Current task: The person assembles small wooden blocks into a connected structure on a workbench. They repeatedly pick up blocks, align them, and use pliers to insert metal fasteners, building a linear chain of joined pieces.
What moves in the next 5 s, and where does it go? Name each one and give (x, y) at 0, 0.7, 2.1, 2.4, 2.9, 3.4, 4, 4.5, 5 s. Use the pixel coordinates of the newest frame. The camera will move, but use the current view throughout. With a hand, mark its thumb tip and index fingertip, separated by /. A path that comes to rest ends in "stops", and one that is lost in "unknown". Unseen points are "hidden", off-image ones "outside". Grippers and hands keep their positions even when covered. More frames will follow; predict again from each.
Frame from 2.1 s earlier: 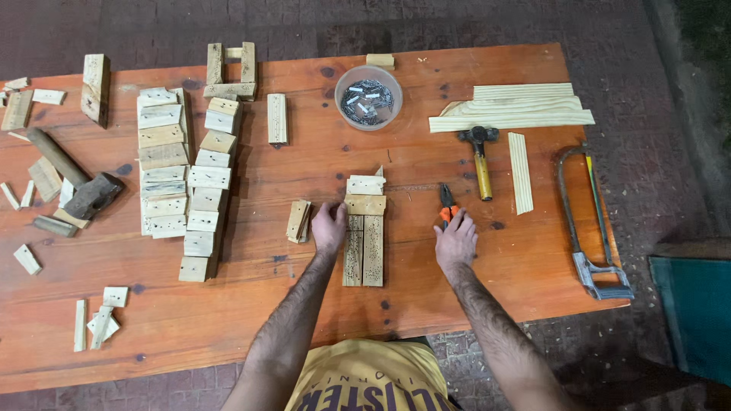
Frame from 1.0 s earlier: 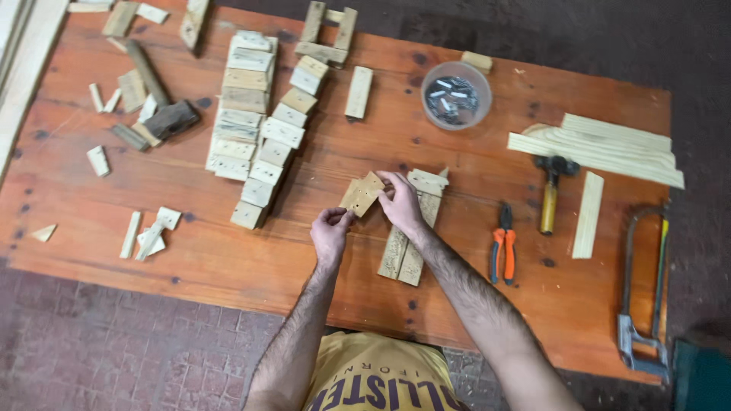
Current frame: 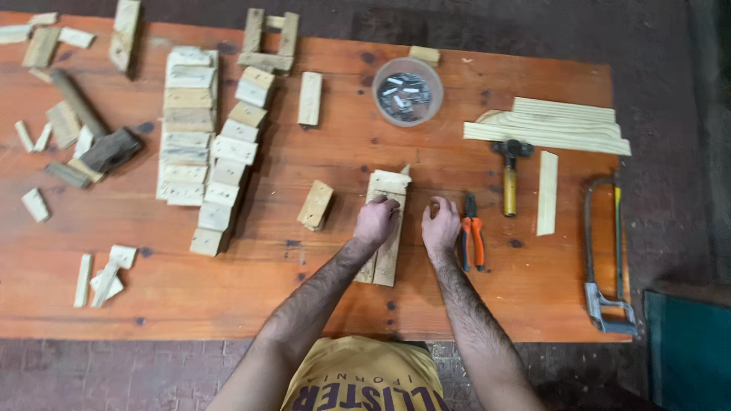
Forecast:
orange-handled pliers: (472, 228) (472, 228) (472, 228) (472, 228) (472, 228) (472, 222) (422, 220) (415, 216) (413, 215)
pale wooden plate with holes: (389, 183) (389, 183) (394, 184) (390, 197) (392, 208) stops
left hand: (396, 213)/(396, 208) (425, 198)/(426, 201) (384, 204)/(383, 180) (377, 211)/(378, 194) (379, 218)/(379, 205) (387, 222)/(384, 193) (393, 217)/(391, 195) stops
right hand: (428, 207)/(432, 199) (434, 196)/(437, 194) (404, 210)/(409, 200) (402, 221)/(406, 210) (402, 232)/(408, 219) (463, 240)/(485, 231) (426, 244)/(434, 219) (421, 239)/(428, 213) (421, 236)/(426, 214)

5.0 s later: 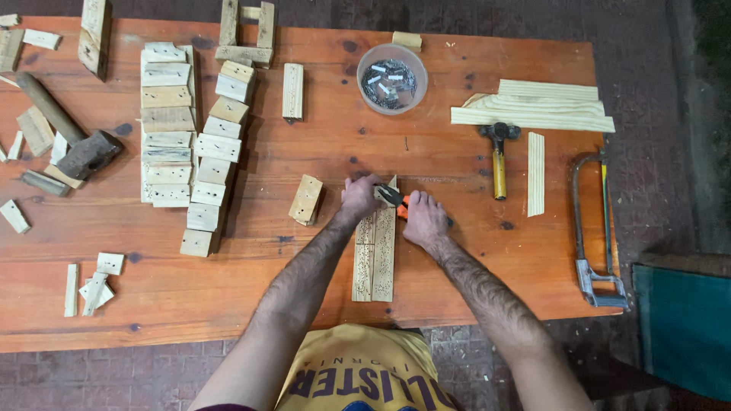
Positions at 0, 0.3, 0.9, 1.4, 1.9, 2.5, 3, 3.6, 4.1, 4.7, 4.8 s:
orange-handled pliers: (402, 204) (401, 205) (397, 205) (410, 214) (403, 221) (387, 213) (378, 203) (377, 203) (388, 206) (393, 211) (395, 213)
left hand: (386, 207)/(383, 185) (381, 200)/(380, 185) (381, 201)/(382, 184) (385, 206)/(377, 191) (382, 197)/(380, 200) (348, 168)/(350, 164) (363, 210)/(359, 179) (370, 206)/(369, 187) (369, 206)/(371, 189) (378, 199)/(370, 185) (379, 198)/(371, 184)
right hand: (411, 224)/(415, 202) (409, 227)/(414, 204) (407, 226)/(411, 196) (408, 232)/(411, 223) (402, 241)/(397, 220) (394, 236)/(397, 202) (387, 223)/(386, 194) (385, 224)/(386, 197) (386, 230)/(394, 203) (394, 233)/(389, 213) (395, 236)/(388, 215)

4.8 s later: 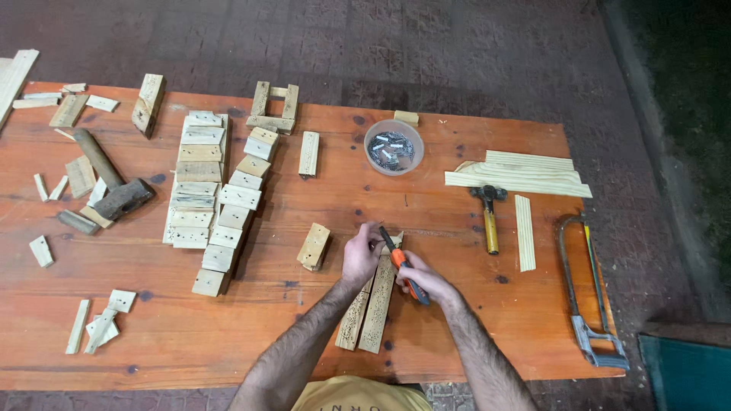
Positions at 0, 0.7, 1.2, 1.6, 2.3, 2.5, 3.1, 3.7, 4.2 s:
orange-handled pliers: (399, 258) (435, 253) (433, 254) (431, 248) (427, 228) (428, 226) (435, 236) stops
pale wooden plate with holes: (392, 242) (392, 242) (392, 242) (392, 242) (392, 242) (392, 242) (387, 248) (378, 242) (370, 240)
left hand: (385, 243)/(377, 230) (380, 219)/(377, 217) (380, 225)/(379, 220) (389, 173)/(391, 168) (390, 162)/(393, 157) (380, 178)/(384, 176) (373, 262)/(377, 241) (367, 256)/(368, 237) (362, 255)/(361, 229)
right hand: (398, 278)/(392, 260) (433, 270)/(445, 247) (429, 272)/(443, 245) (430, 259)/(440, 238) (426, 237)/(437, 218) (427, 239)/(441, 216) (394, 269)/(401, 238) (385, 263)/(394, 241) (378, 255)/(385, 227)

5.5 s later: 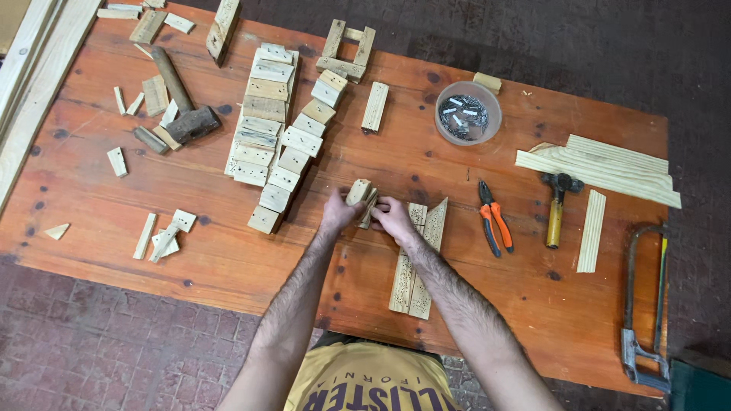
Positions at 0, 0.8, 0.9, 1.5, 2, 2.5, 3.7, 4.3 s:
stack of thin wooden plates: (365, 205) (365, 203) (365, 202) (370, 204) (381, 206) (376, 201) (357, 180) (364, 197)
left hand: (366, 205)/(349, 190) (361, 203)/(352, 192) (359, 205)/(351, 192) (364, 209)/(349, 190) (366, 221)/(355, 192) (374, 208)/(364, 198) (368, 185)/(348, 177) (364, 216)/(354, 192)
right hand: (368, 209)/(374, 200) (364, 208)/(373, 198) (363, 207)/(373, 196) (369, 200)/(379, 195) (388, 200)/(387, 200) (386, 197)/(379, 188) (371, 175)/(360, 163) (373, 210)/(376, 195)

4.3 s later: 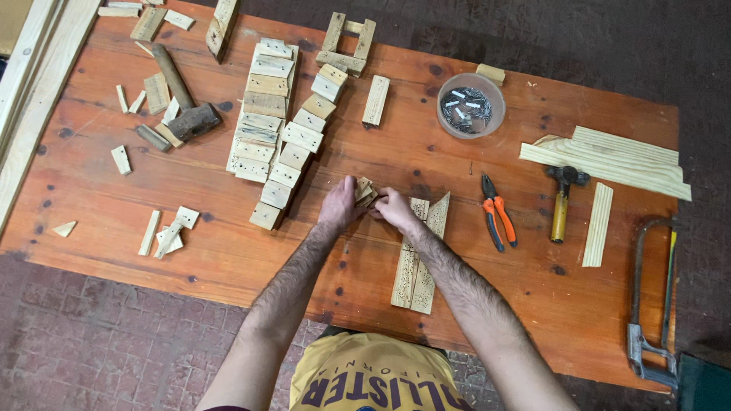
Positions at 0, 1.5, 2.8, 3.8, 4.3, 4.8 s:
pair of long wooden blocks: (419, 256) (419, 256) (419, 256) (419, 256) (419, 255) (414, 242)
stack of thin wooden plates: (364, 193) (308, 234) (118, 209) (117, 220) stops
left hand: (365, 212)/(355, 188) (310, 254)/(296, 228) (113, 229)/(90, 206) (279, 199)/(280, 187) (402, 237)/(395, 223) (412, 238)/(395, 219)
right hand: (375, 205)/(378, 191) (302, 250)/(314, 231) (118, 223)/(125, 205) (291, 195)/(288, 183) (440, 230)/(450, 222) (424, 236)/(433, 224)

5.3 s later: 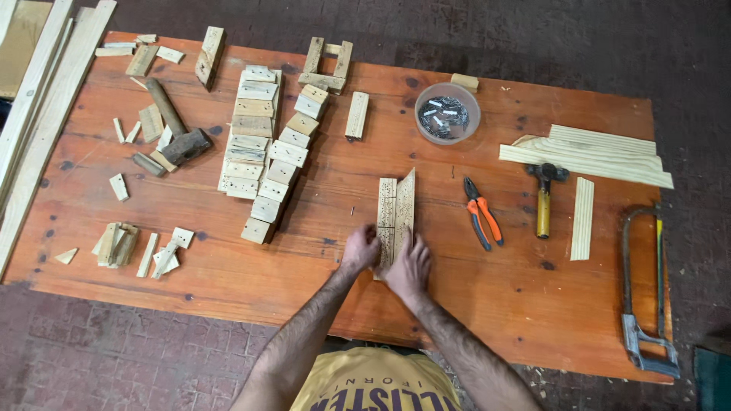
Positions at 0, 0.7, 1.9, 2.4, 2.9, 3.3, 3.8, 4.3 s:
pair of long wooden blocks: (395, 219) (383, 170) (375, 117) stops
left hand: (381, 239)/(376, 227) (355, 212)/(351, 202) (346, 198)/(347, 191) (364, 201)/(364, 196) (407, 219)/(407, 215) (434, 220)/(434, 217) (430, 216)/(429, 213) (361, 197)/(359, 189)
right hand: (375, 271)/(407, 225) (363, 204)/(389, 166) (354, 143)/(373, 125) (363, 204)/(364, 199) (421, 213)/(422, 208) (461, 169)/(461, 163) (458, 128)/(458, 121) (402, 180)/(401, 176)

